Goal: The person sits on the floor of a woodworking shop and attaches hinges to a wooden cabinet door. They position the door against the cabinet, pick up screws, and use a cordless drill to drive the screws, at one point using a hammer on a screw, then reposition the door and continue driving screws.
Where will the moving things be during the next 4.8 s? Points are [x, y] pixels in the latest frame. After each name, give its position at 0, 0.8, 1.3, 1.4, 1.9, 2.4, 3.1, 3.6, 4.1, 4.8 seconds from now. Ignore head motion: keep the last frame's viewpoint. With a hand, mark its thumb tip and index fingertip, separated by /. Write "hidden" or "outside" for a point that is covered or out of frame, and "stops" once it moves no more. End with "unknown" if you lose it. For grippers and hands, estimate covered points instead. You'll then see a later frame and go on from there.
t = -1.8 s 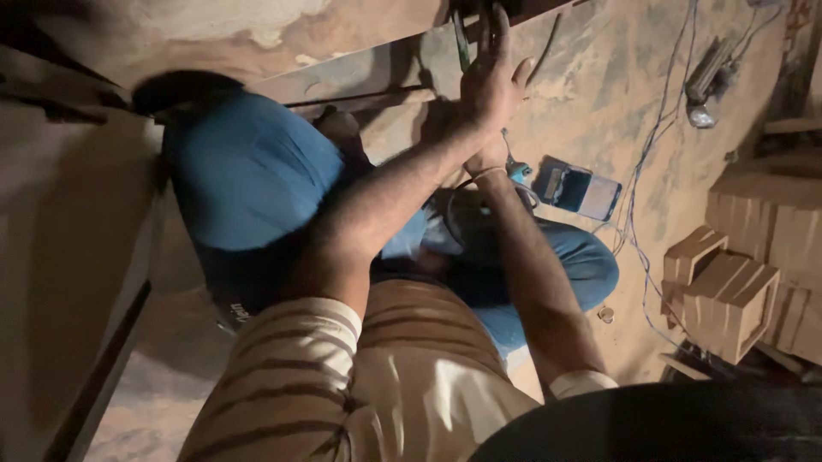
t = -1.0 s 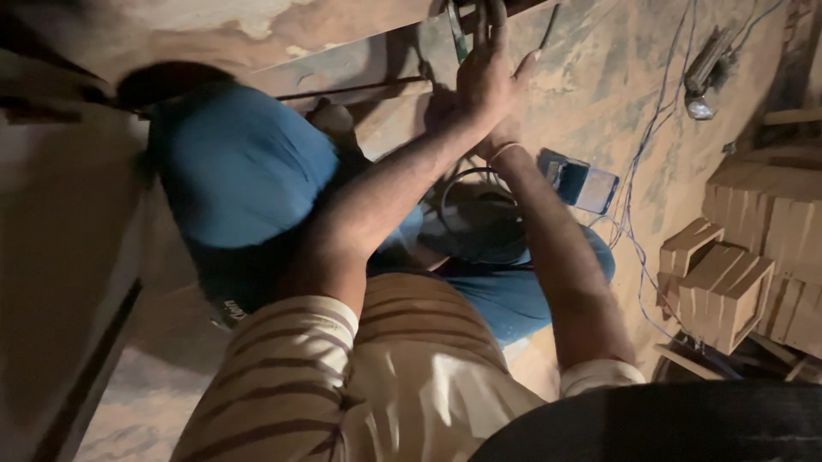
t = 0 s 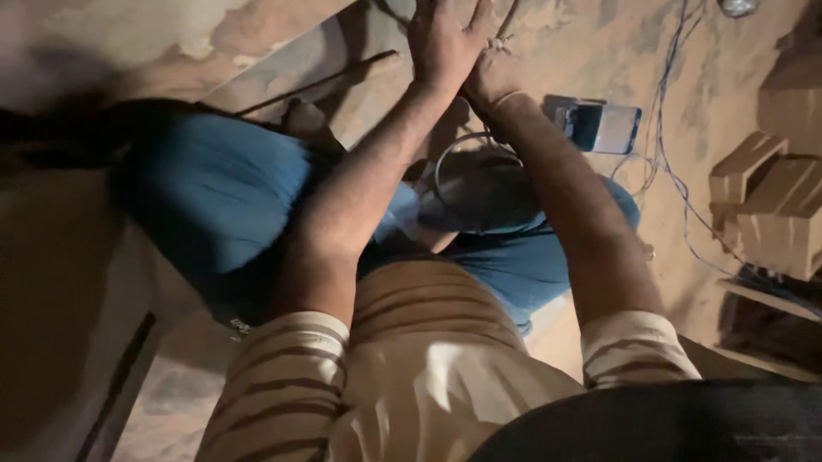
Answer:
green chisel with wooden handle: outside outside outside outside outside outside outside [457, 17] [473, 41] [468, 30]
right hand: [448, 69]/[467, 46] [453, 51]/[456, 17] [450, 38]/outside [453, 51]/[454, 11] [468, 23]/outside [471, 0]/outside [441, 30]/outside [444, 37]/outside [453, 33]/[468, 38] [454, 31]/[468, 35]

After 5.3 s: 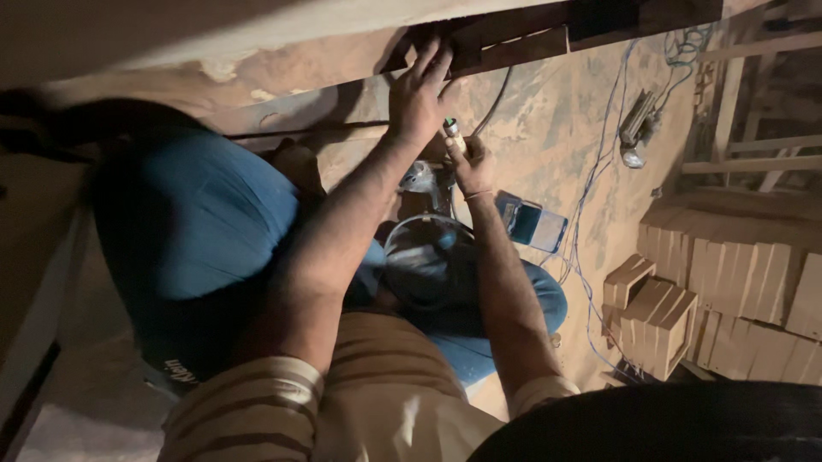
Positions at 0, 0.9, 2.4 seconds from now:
left hand: [467, 73]/[455, 33] [462, 75]/[450, 32] [430, 183]/[420, 174]
right hand: [441, 127]/[450, 131] [443, 128]/[453, 135] [443, 147]/[456, 141]

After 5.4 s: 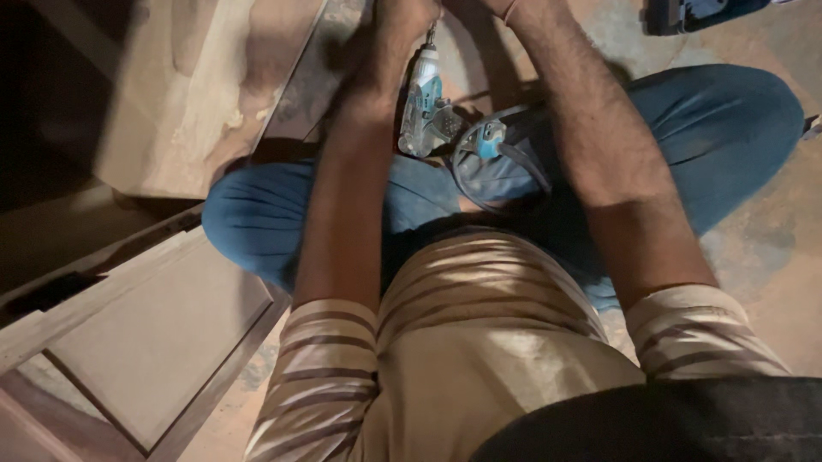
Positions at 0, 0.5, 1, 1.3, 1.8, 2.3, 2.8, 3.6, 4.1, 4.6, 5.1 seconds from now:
teal and silver power drill: [423, 107] [423, 107] [414, 131] [398, 139] [330, 164] [168, 159] [156, 138] [163, 130] [166, 126] [172, 121] [163, 125]

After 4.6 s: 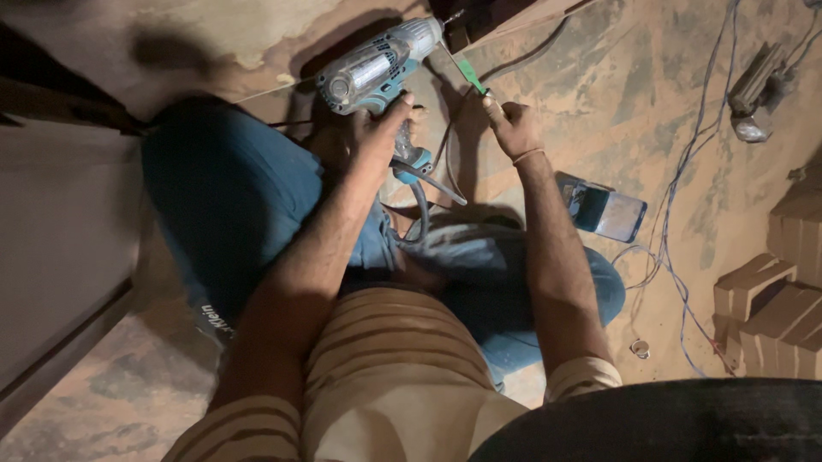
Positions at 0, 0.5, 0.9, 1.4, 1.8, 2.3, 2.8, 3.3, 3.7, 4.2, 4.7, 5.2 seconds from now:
left hand: [409, 100]/[402, 97] [409, 100]/[402, 98] [409, 101]/[401, 98] [401, 83]/[402, 89] [402, 85]/[409, 84] [405, 87]/[401, 91] [407, 90]/[403, 92] [394, 71]/[398, 89] [403, 78]/[402, 90] [405, 82]/[402, 85] [406, 79]/[405, 85] [408, 76]/[407, 88]

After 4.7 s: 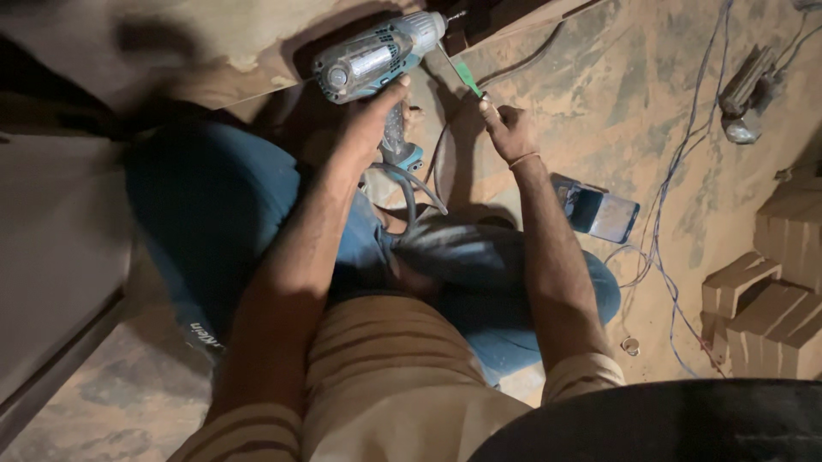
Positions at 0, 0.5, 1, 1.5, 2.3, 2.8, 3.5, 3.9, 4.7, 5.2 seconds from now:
teal and silver power drill: [379, 62] [380, 60] [381, 61] [377, 60] outside [412, 6] [346, 14] [342, 20] outside outside
green chisel with wooden handle: [479, 94] [477, 94] [476, 94] [457, 129] [445, 145] stops
wooden cabinet door with patterned panel: [527, 17] [527, 17] [527, 17] [527, 17] outside outside outside outside stops
left hand: [407, 84]/[405, 89] [409, 80]/[408, 92] [409, 76]/[400, 67] [409, 81]/[402, 83] [436, 39]/[438, 27] [433, 44]/[434, 41] [383, 14]/[376, 17] [384, 9]/[377, 16] [443, 42]/[439, 30] [436, 42]/[440, 25]
right hand: [475, 98]/[492, 123] [475, 98]/[491, 124] [463, 92]/[478, 110] [447, 148]/[466, 151] outside outside outside [569, 91]/[616, 69] [474, 166]/[491, 154] [474, 161]/[490, 153]

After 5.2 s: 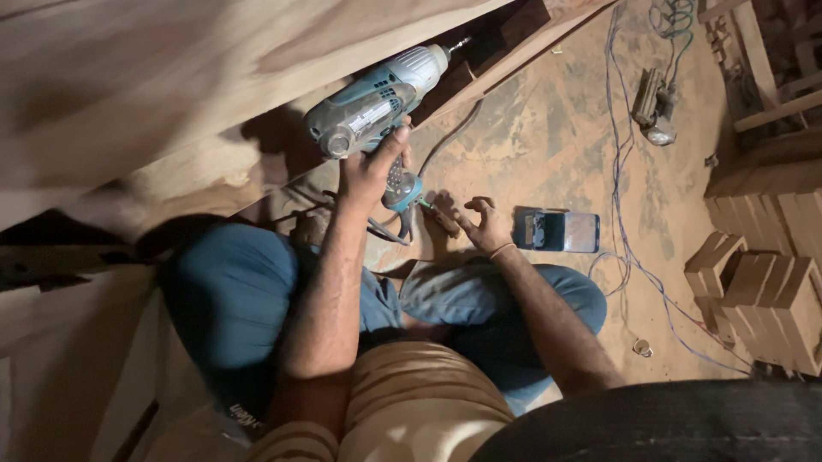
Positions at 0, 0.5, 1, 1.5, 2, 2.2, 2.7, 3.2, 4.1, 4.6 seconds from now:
teal and silver power drill: [375, 108] [373, 102] [374, 100] [378, 99] [373, 133] [408, 175] [496, 166] [490, 187] [500, 198] [496, 197]
wooden cabinet door with patterned panel: [520, 49] [520, 49] [520, 49] [520, 49] [520, 49] [520, 49] [527, 65] [506, 128] [331, 72] [329, 76]
left hand: [403, 133]/[402, 120] [403, 128]/[398, 117] [403, 125]/[393, 119] [408, 123]/[397, 123] [402, 150]/[403, 149] [431, 187]/[436, 178] [647, 141]/[659, 88] [641, 177]/[683, 83] [305, 40]/[259, 50] [293, 49]/[251, 27]
right hand: [452, 213]/[464, 203] [451, 213]/[463, 203] [437, 214]/[444, 203] [436, 210]/[444, 202] [431, 231]/[443, 201] [425, 260]/[445, 218] [461, 188]/[469, 192] [470, 183]/[476, 197] [465, 183]/[468, 190] [455, 183]/[458, 188]

